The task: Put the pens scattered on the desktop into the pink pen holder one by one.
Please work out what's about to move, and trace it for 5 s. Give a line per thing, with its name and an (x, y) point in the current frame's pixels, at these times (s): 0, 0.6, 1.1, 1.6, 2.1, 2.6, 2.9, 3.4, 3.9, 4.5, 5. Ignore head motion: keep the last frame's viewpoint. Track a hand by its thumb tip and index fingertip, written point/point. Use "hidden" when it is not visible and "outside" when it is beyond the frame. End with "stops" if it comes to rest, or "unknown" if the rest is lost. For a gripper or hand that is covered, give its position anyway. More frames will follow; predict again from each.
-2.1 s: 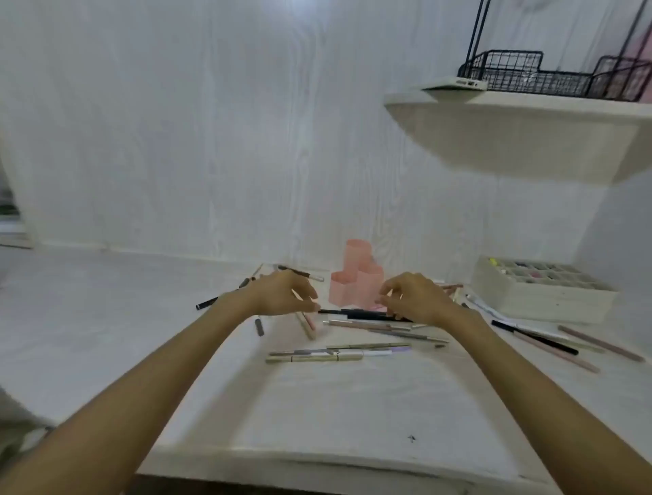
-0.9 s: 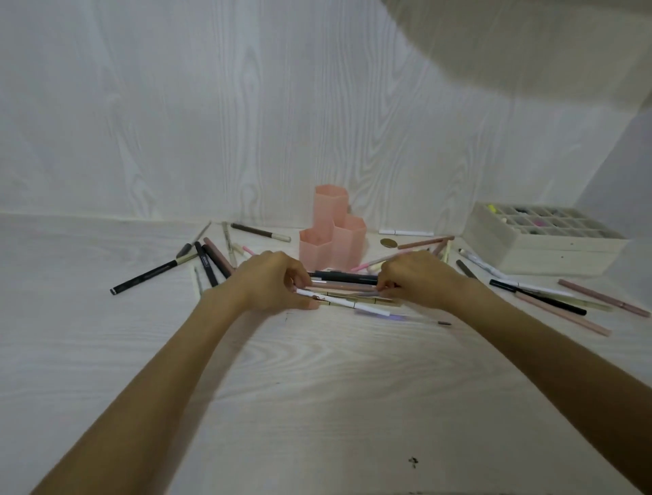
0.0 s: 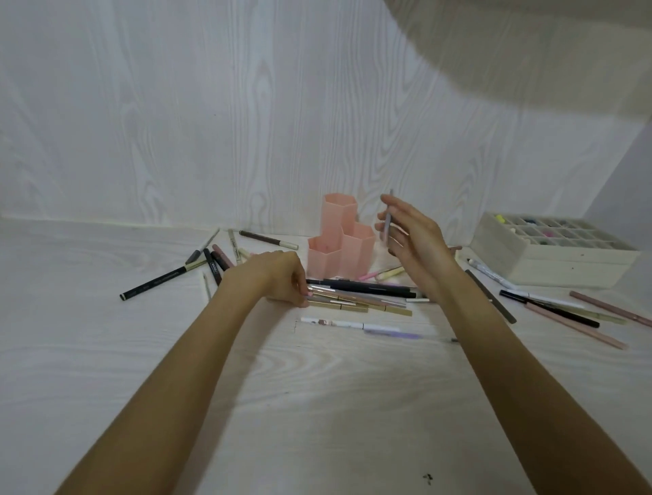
silver-lavender pen: (388, 217) (366, 170) (347, 197) (358, 196) stops
silver-lavender pen: (336, 301) (299, 281) (280, 187) (324, 174) (327, 195) stops
white patterned pen: (348, 325) (348, 325) (348, 325) (348, 325) (348, 325) outside (346, 391) (291, 284) (308, 206) (268, 174) (313, 145)
purple gradient pen: (410, 336) (410, 336) (410, 336) (410, 336) (410, 336) outside (423, 402) (426, 322) (413, 162) (354, 190) hidden
left hand: (309, 303)/(307, 298) (302, 289)/(302, 288) (291, 189)/(287, 189) (332, 180)/(327, 181) (361, 351)/(362, 335) (363, 469)/(354, 448) (332, 383)/(326, 373) (295, 277)/(295, 280) (306, 198)/(296, 178) (264, 156)/(263, 157) (307, 124)/(281, 75)
right hand: (389, 210)/(381, 197) (355, 175)/(367, 160) (352, 187)/(344, 177) (367, 223)/(349, 223) (353, 384)/(351, 372) (400, 472)/(395, 450) (377, 382)/(373, 376) (388, 284)/(382, 290) (435, 134)/(446, 120) (352, 180)/(354, 183) (390, 253)/(386, 241)

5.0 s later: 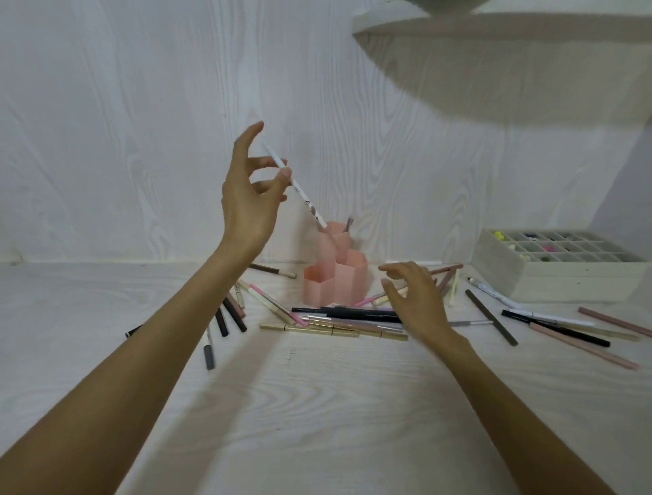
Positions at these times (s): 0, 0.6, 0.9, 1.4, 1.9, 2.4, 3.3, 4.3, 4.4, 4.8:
white patterned pen: (295, 186) (332, 225) (329, 227) (324, 229) (324, 229) (324, 229) hidden hidden hidden hidden
shiny silver pen: (348, 322) (348, 322) (348, 322) (360, 323) (345, 323) (388, 274) (337, 224) hidden hidden hidden
rose pink pen: hidden hidden hidden (340, 328) (340, 328) (323, 322) (301, 321) (296, 309) (307, 289) (322, 191)
gold pen: (365, 332) (365, 332) (365, 332) (365, 332) (365, 332) (365, 332) (365, 332) (345, 326) stops
left hand: (288, 168)/(261, 126) (336, 216)/(338, 213) (330, 218)/(330, 207) (317, 336)/(318, 314) (306, 325)/(311, 306) (314, 326)/(313, 308) (279, 306)/(285, 303) (286, 306)/(291, 305) (283, 287)/(289, 286) (321, 180)/(310, 178)
right hand: (384, 280)/(380, 268) (369, 313)/(365, 302) (377, 307)/(366, 301) (398, 322)/(394, 321) (381, 326)/(377, 321) (424, 264)/(422, 256) (326, 215)/(328, 216) (362, 328)/(361, 322) stops

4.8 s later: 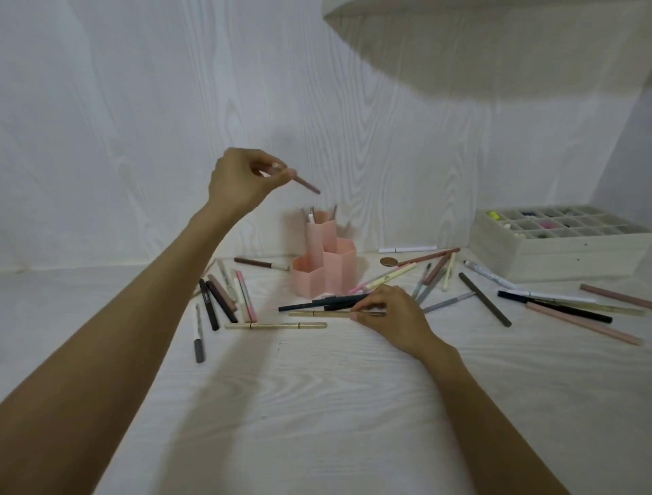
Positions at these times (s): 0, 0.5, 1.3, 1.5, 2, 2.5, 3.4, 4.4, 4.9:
rose pink pen: (295, 178) (321, 213) hidden hidden hidden hidden hidden hidden hidden
gold pen: (336, 314) (337, 314) (335, 302) (348, 269) (335, 178) (321, 211) hidden hidden hidden
gold pen: (276, 326) (276, 326) (277, 326) (269, 325) (248, 311) (237, 296) (276, 144) (303, 161) (311, 198)
slim charcoal pen: (321, 304) (321, 304) (321, 304) (321, 304) (321, 304) (321, 304) (320, 313) (331, 308) (338, 307)
left hand: (295, 167)/(286, 167) (325, 206)/(315, 201) (276, 325)/(279, 315) (270, 323)/(271, 320) (267, 306)/(264, 304) (255, 284)/(244, 295) (266, 133)/(256, 134) (292, 134)/(272, 109) (309, 184)/(305, 170)
right hand: (349, 313)/(350, 308) (350, 312)/(350, 309) (352, 306)/(349, 299) (360, 268)/(362, 257) (341, 162)/(348, 140) (327, 207)/(327, 189) (341, 308)/(340, 301) (345, 308)/(339, 297) (346, 308)/(339, 298)

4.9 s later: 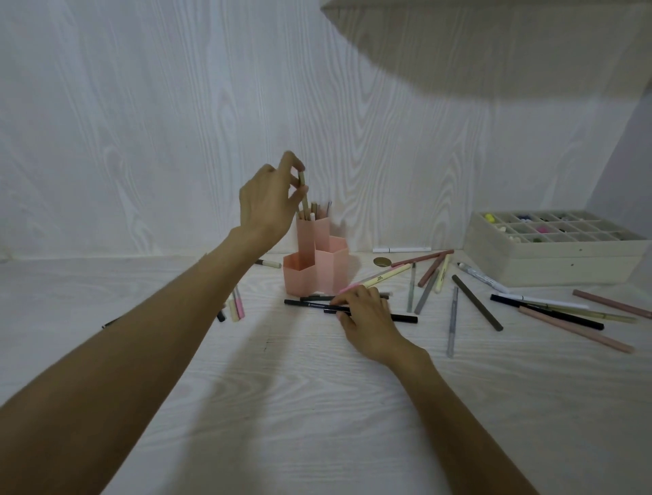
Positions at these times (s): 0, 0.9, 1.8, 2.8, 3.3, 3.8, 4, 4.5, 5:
gold pen: (304, 194) (309, 209) hidden hidden hidden hidden hidden hidden hidden
slim charcoal pen: (328, 306) (346, 315) (333, 161) (304, 212) hidden hidden hidden hidden hidden
cream and white pen: (231, 308) (220, 282) (242, 287) (220, 265) (231, 176) (306, 204) stops
black pen: (392, 317) (392, 317) (392, 317) (364, 322) (360, 310) (359, 310) (358, 310) (366, 267) (329, 219)
pink and silver pen: (238, 303) (238, 303) (238, 303) (238, 303) (238, 303) (238, 303) (238, 303) (251, 288) (242, 289)
left hand: (302, 180)/(298, 166) (246, 289)/(226, 302) (238, 302)/(227, 316) (210, 255)/(209, 253) (212, 154)/(176, 136) (305, 206)/(306, 198) (305, 210)/(305, 190) (242, 297)/(243, 296) (242, 297)/(239, 302)
right hand: (337, 308)/(330, 297) (345, 311)/(326, 299) (329, 149)/(331, 177) (336, 323)/(330, 312) (327, 305)/(323, 296) (329, 303)/(325, 296) (329, 303)/(325, 296) (361, 257)/(366, 229) (327, 205)/(329, 184)

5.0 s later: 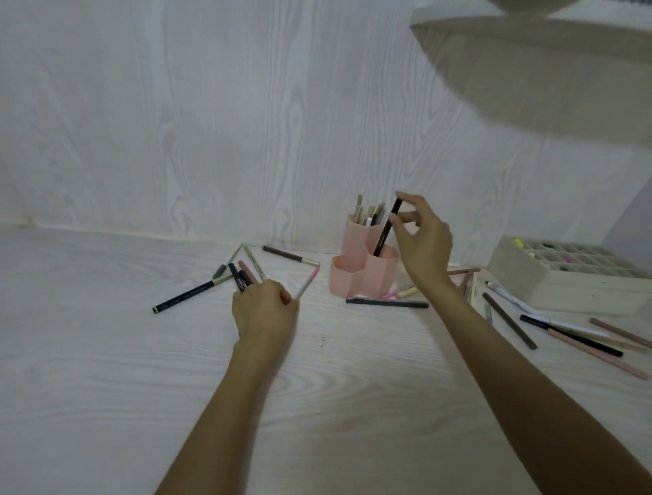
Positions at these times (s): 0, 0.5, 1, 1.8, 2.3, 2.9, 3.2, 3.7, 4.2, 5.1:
black pen: (387, 227) (409, 187) (367, 217) (368, 219) hidden hidden hidden hidden hidden hidden
pink and silver pen: (305, 286) (305, 285) (306, 286) (310, 295) (323, 217) (394, 181) (394, 202) (380, 213) stops
pale pink pen with dark tip: hidden hidden hidden (372, 305) (395, 312) (428, 267) (455, 264) (455, 268) (449, 275) (372, 209)
left hand: (294, 293)/(289, 298) (296, 294)/(293, 303) (296, 291)/(293, 299) (294, 299)/(287, 299) (330, 188)/(324, 184) (407, 156)/(396, 137) (401, 199)/(399, 189) (322, 229)/(322, 212) (282, 284)/(266, 284) (300, 275)/(310, 271)
right hand: (393, 214)/(398, 194) (424, 173)/(443, 155) (373, 215)/(369, 209) (382, 307)/(376, 298) (382, 311)/(376, 301) (432, 280)/(433, 249) (449, 278)/(466, 243) (450, 273)/(463, 245) (454, 262)/(476, 240) (373, 203)/(369, 202)

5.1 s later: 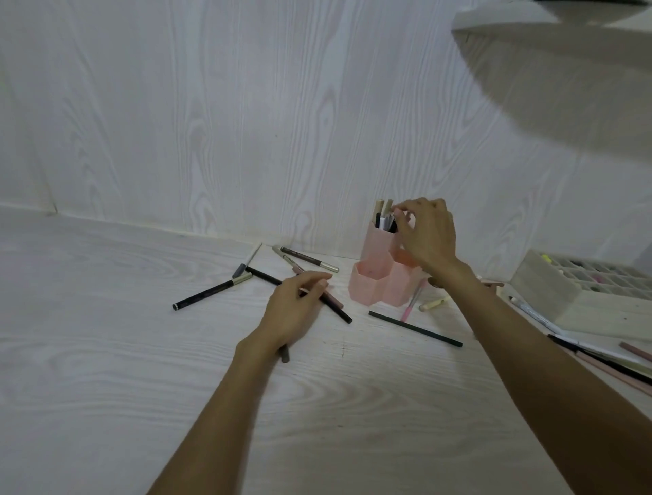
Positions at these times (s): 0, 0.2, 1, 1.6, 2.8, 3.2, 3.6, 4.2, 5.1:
beige-gray pen: (287, 258) (287, 258) (292, 267) (294, 272) (427, 163) (407, 218) hidden hidden hidden
pink and silver pen: (413, 301) (413, 301) (418, 299) (422, 307) (429, 312) (436, 317) (440, 315) (484, 207) (392, 211)
white pen with gray cap: (283, 352) (283, 352) (283, 352) (283, 352) (283, 352) (283, 352) (283, 352) (330, 325) (321, 321)
left hand: (323, 280)/(333, 277) (316, 281)/(325, 276) (315, 263)/(301, 264) (286, 271)/(278, 274) (422, 157)/(409, 93) (403, 207)/(397, 207) (300, 255)/(292, 241) (313, 302)/(317, 290) (288, 294)/(298, 285)
right hand: (401, 210)/(396, 209) (406, 214)/(396, 205) (415, 313)/(400, 307) (413, 321)/(403, 315) (395, 322)/(396, 317) (398, 318)/(395, 310) (402, 314)/(398, 307) (532, 193)/(538, 192) (420, 227)/(416, 219)

